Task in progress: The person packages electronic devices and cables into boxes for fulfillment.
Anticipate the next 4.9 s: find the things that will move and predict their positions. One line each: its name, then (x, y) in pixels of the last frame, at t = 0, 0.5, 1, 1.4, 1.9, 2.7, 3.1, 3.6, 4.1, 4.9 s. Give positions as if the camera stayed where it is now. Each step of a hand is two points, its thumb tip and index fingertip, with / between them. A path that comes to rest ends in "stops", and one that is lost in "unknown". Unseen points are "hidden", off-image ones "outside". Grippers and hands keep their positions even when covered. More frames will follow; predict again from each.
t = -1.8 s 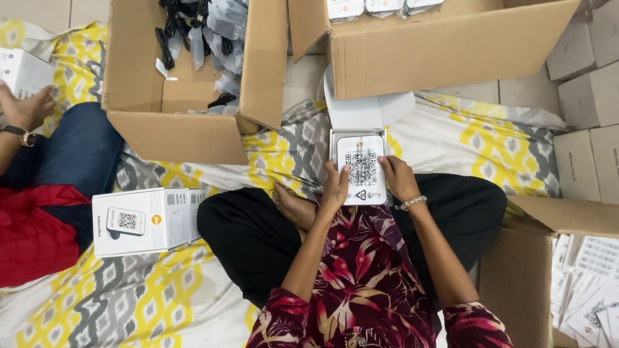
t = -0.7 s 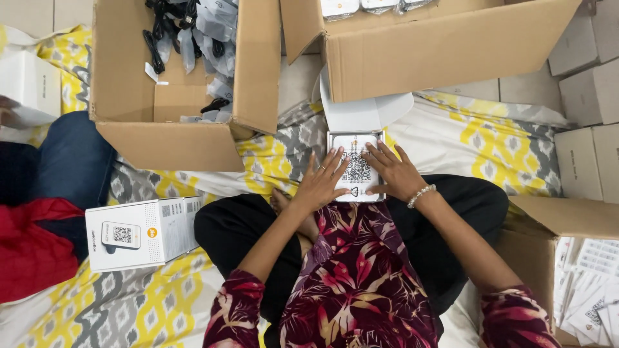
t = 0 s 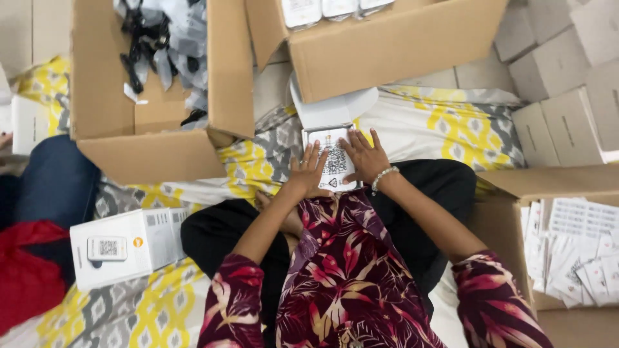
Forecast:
white QR payment device in plastic wrap: (332, 160) (333, 142) (333, 142) (333, 142) (333, 142) hidden hidden hidden (321, 169) (310, 175)
white product box with hinged lid: (330, 153) (330, 153) (330, 153) (330, 153) (330, 153) (330, 153) (329, 139) (312, 153) (316, 156) (302, 161)
white QR code card packet: hidden outside outside outside (367, 205) (324, 149) (328, 142) (312, 173) (332, 199) (332, 199)
left hand: (333, 198)/(328, 153) (474, 220)/(496, 189) (540, 264)/(526, 252) (548, 276)/(541, 268) (300, 146)/(375, 154) (312, 139)/(294, 137) (313, 139)/(293, 127) (283, 134)/(286, 132) (284, 162)/(281, 156) (267, 164)/(262, 164)
right hand: (345, 184)/(341, 138) (555, 213)/(586, 202) (588, 239)/outside outside (424, 209)/(415, 196) (346, 159)/(342, 144) (359, 89)/(370, 85) (326, 111)/(329, 110) (331, 133)/(334, 126) (309, 135)/(309, 122)

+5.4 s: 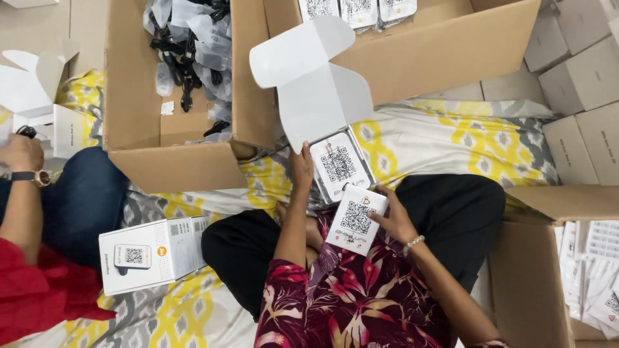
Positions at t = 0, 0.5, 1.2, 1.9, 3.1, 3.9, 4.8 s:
white QR code card packet: (357, 219) (362, 161) (336, 164) (337, 164) (347, 190) hidden hidden
left hand: (305, 141)/(300, 137) (326, 160)/(301, 141) (345, 202)/(311, 168) (296, 126)/(294, 127) (320, 190)/(323, 195) (335, 196)/(332, 187) (294, 201)/(292, 186)
right hand: (366, 214)/(381, 186) (370, 147)/(378, 136) (347, 144)/(353, 128) (367, 138)/(370, 130) (368, 162)/(367, 152) (393, 111)/(386, 111) (354, 167)/(353, 157)

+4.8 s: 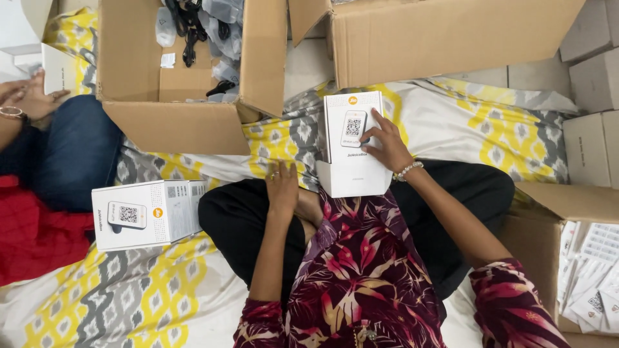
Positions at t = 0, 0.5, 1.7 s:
left hand: (296, 181)/(296, 164) (337, 162)/(333, 149) (310, 112)/(330, 111)
right hand: (364, 153)/(365, 142) (367, 159)/(385, 135) (383, 112)/(381, 108)

